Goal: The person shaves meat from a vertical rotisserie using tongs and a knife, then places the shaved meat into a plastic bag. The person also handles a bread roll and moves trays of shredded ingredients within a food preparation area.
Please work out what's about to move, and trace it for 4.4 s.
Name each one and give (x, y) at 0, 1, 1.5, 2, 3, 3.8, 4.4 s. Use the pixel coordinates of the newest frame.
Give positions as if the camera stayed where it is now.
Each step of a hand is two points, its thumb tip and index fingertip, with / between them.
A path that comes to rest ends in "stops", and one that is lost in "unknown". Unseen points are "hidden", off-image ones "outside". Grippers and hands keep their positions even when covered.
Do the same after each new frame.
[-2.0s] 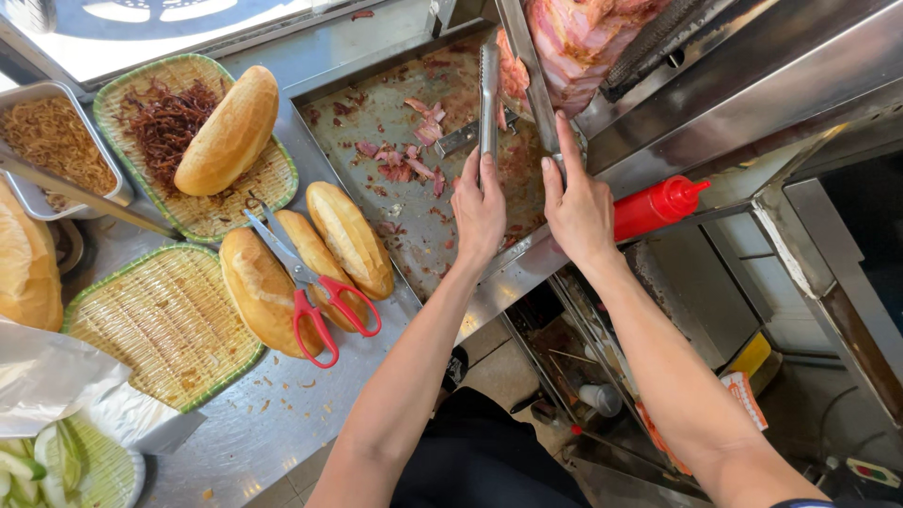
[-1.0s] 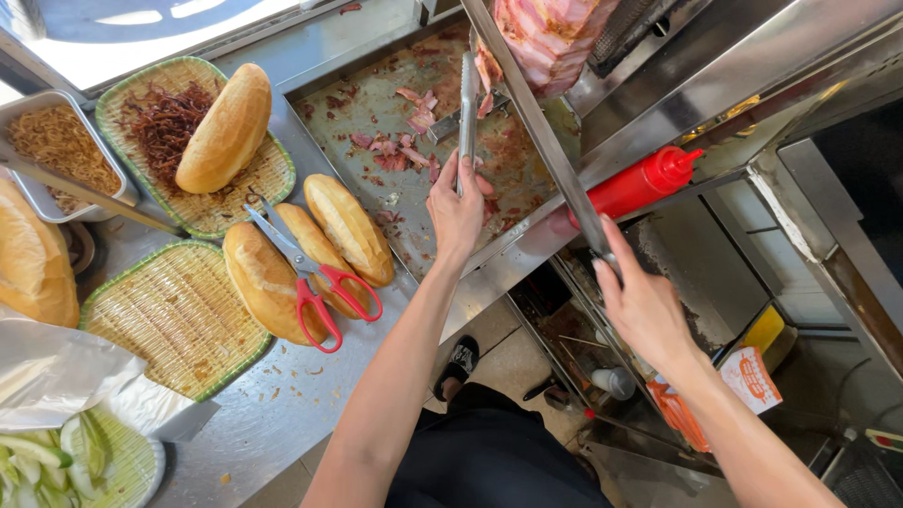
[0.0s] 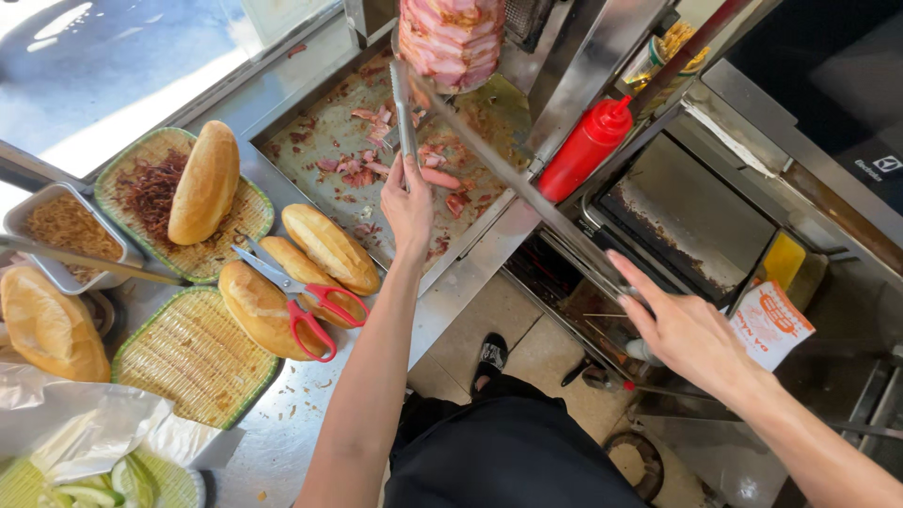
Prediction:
metal tongs: (404, 113) (399, 5) outside (418, 0) (422, 22) (411, 59) (410, 63)
long carving knife: (516, 181) (514, 25) outside outside outside (450, 23) (433, 31)
left hand: (408, 156)/(411, 146) (409, 66)/(391, 45) (418, 47)/(426, 30) (421, 60)/(423, 37) (422, 77)/(425, 60) (421, 107)/(429, 97) (420, 110)/(428, 101)
right hand: (616, 306)/(605, 253) (553, 145)/(568, 87) (493, 46)/outside (491, 52)/outside (491, 82)/(497, 20) (494, 111)/(497, 58) (478, 113)/(479, 60)

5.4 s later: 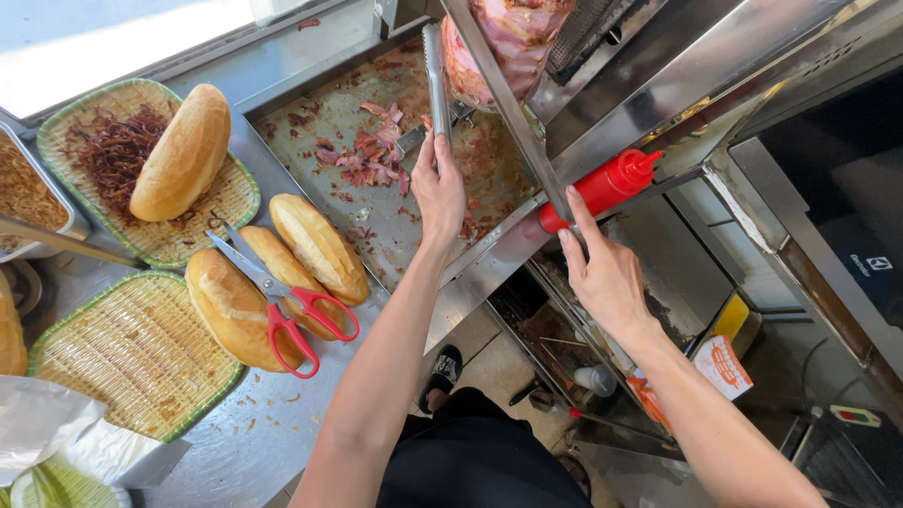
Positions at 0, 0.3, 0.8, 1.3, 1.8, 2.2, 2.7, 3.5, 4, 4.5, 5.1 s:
metal tongs: (436, 87) (429, 110) (426, 108) (446, 134) (432, 122) (430, 121) (421, 112) (411, 125) (462, 65) outside outside
long carving knife: (508, 104) (510, 109) (479, 81) (494, 121) (505, 120) (519, 151) (535, 180) (499, 133) (574, 74) (590, 45) outside
left hand: (442, 139)/(435, 129) (438, 154)/(433, 145) (433, 154)/(432, 144) (440, 163)/(440, 156) (429, 166)/(450, 169) (425, 161)/(437, 158) (421, 158)/(423, 152) (413, 176)/(395, 158) (462, 122)/(443, 107) (483, 29)/(464, 6) (475, 31)/(467, 4)
right hand: (566, 250)/(578, 201) (559, 239)/(573, 192) (514, 178)/(524, 126) (558, 245)/(565, 188) (591, 257)/(594, 204) (598, 286)/(603, 233) (623, 322)/(626, 268) (581, 302)/(589, 248) (592, 248)/(620, 193) (591, 198)/(627, 144) (553, 91)/(592, 22)

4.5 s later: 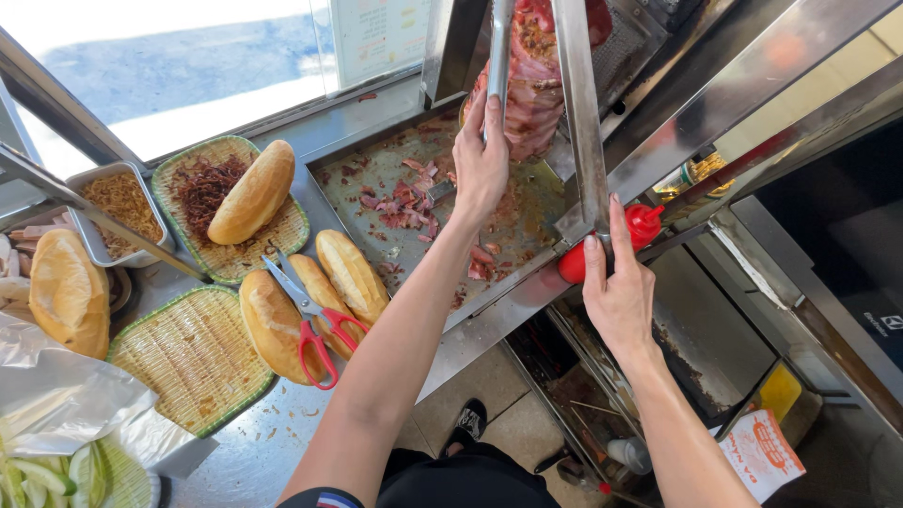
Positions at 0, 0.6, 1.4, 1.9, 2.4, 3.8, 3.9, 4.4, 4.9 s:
metal tongs: (498, 54) (495, 50) (500, 62) (496, 84) (482, 105) (474, 132) (472, 133) (463, 160) (462, 176)
long carving knife: (583, 110) (552, 58) (551, 99) (547, 112) (528, 120) (518, 153) (524, 170) (494, 129) (503, 159)
left hand: (494, 97)/(484, 80) (488, 99)/(486, 80) (491, 105)/(503, 105) (492, 134)/(489, 121) (484, 153)/(484, 142) (474, 174)/(471, 166) (473, 176)/(473, 167) (465, 201)/(457, 191) (466, 218)/(459, 208)
right hand: (588, 239)/(619, 192) (552, 146)/(583, 92) (565, 208)/(589, 160) (565, 216)/(586, 170) (555, 216)/(571, 172) (546, 244)/(559, 200) (560, 278)/(573, 232) (518, 207)/(529, 162) (551, 262)/(559, 216)

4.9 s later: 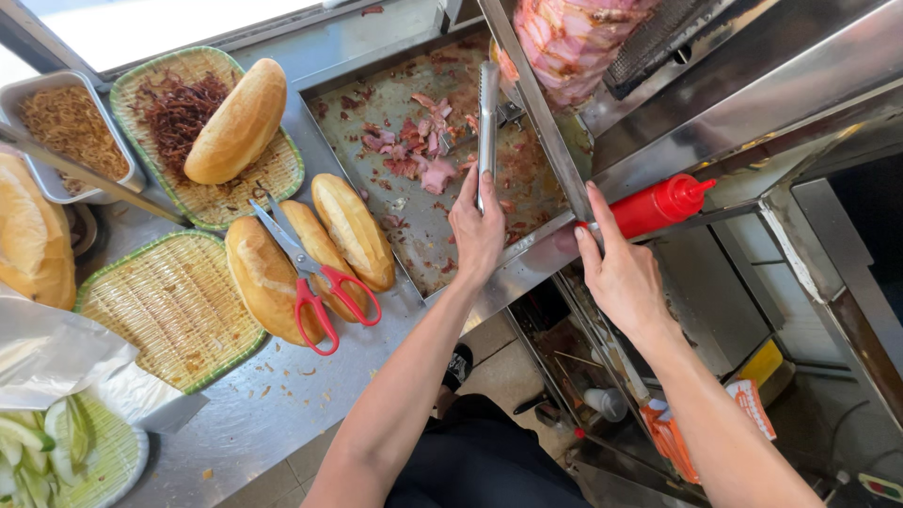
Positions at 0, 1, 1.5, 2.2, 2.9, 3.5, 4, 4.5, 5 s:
metal tongs: (487, 124) (479, 128) (505, 101) outside outside (553, 1) (552, 8) (534, 24) (528, 47)
long carving knife: (540, 110) (583, 201) (650, 110) (640, 51) (637, 62) (622, 23) (611, 30) (598, 25) (571, 34)
left hand: (488, 175)/(479, 161) (475, 183)/(472, 167) (502, 158)/(488, 137) (525, 58)/(510, 32) (548, 32)/(552, 18) (538, 64)/(534, 45) (539, 62)/(542, 45) (527, 82)/(519, 68) (518, 107)/(516, 86)
right hand: (580, 235)/(597, 184) (651, 357)/(664, 298) (647, 293)/(684, 243) (630, 210)/(669, 159) (618, 210)/(661, 162) (613, 141)/(654, 85) (608, 132)/(645, 75) (595, 128)/(630, 73) (576, 127)/(609, 70)

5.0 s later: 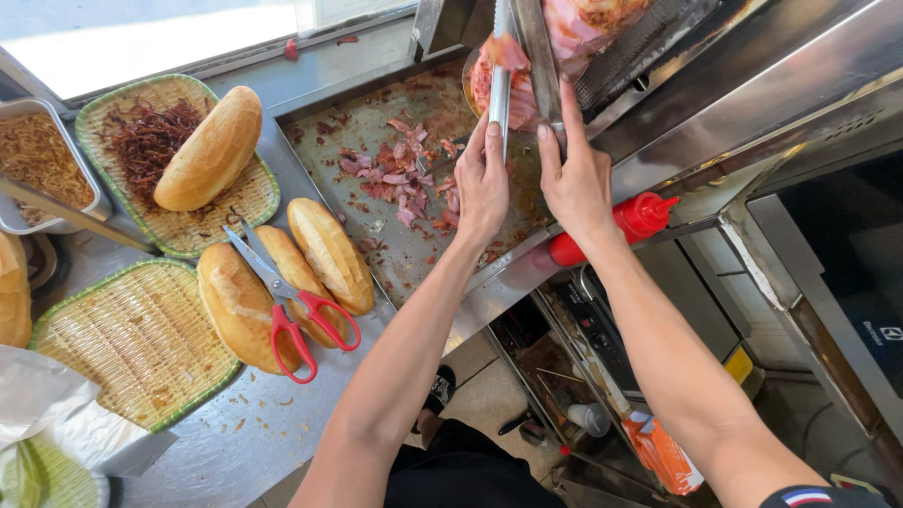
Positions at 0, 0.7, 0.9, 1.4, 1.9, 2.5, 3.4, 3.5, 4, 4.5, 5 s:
metal tongs: (499, 76) (479, 98) (482, 96) (469, 128) (465, 148) (456, 141) (455, 143) (455, 143) (448, 132) (476, 110) (508, 6)
long carving knife: (539, 65) (526, 96) (534, 127) (511, 102) (507, 119) (508, 126) (557, 208) (562, 217) (531, 182) (614, 102) (608, 82)
left hand: (492, 132)/(489, 113) (481, 151)/(478, 141) (483, 151)/(481, 139) (474, 170)/(468, 160) (469, 195)/(465, 177) (460, 187)/(451, 176) (459, 184)/(452, 171) (460, 186)/(453, 173) (447, 181)/(435, 158) (478, 178)/(462, 158) (502, 71)/(487, 48)
right hand: (548, 151)/(575, 98) (542, 186)/(561, 143) (555, 248)/(579, 198) (533, 200)/(551, 151) (543, 219)/(557, 171) (552, 231)/(562, 177) (631, 355)/(641, 297) (640, 369)/(649, 310) (607, 355)/(619, 302) (611, 258)/(645, 211) (604, 250)/(640, 207)

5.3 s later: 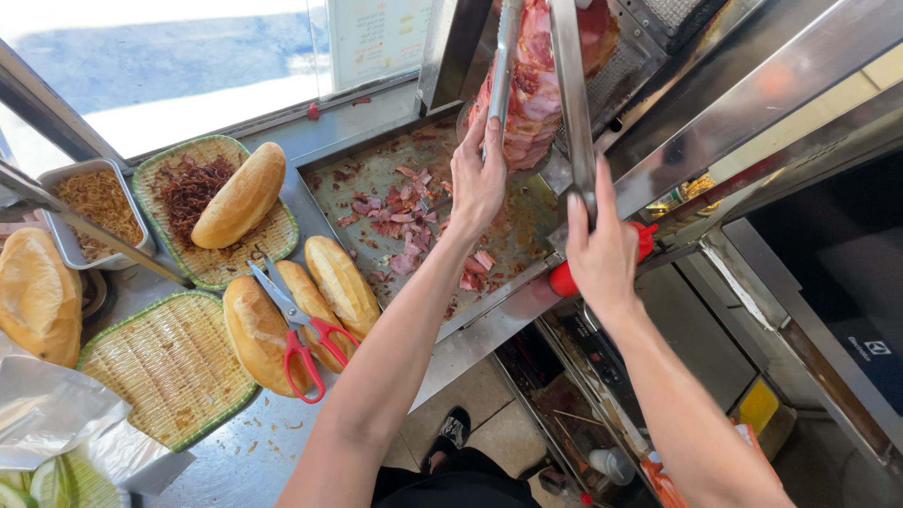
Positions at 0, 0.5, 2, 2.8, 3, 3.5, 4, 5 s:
metal tongs: (502, 68) (498, 66) (493, 88) (496, 91) (479, 104) (483, 115) (479, 130) (466, 168)
long carving knife: (574, 96) (575, 129) (557, 114) (534, 78) (545, 143) (536, 164) (520, 161) (492, 129)
left hand: (492, 121)/(487, 106) (489, 111)/(483, 87) (485, 130)/(489, 123) (486, 140)/(490, 127) (473, 151)/(472, 137) (476, 161)/(474, 150) (474, 172)/(472, 165) (466, 210)/(462, 198)
right hand: (572, 195)/(603, 146) (600, 279)/(625, 238) (564, 209)/(590, 159) (542, 159)/(565, 113) (559, 254)/(583, 210) (551, 276)/(571, 233) (537, 268)/(560, 222) (514, 206)/(529, 165)

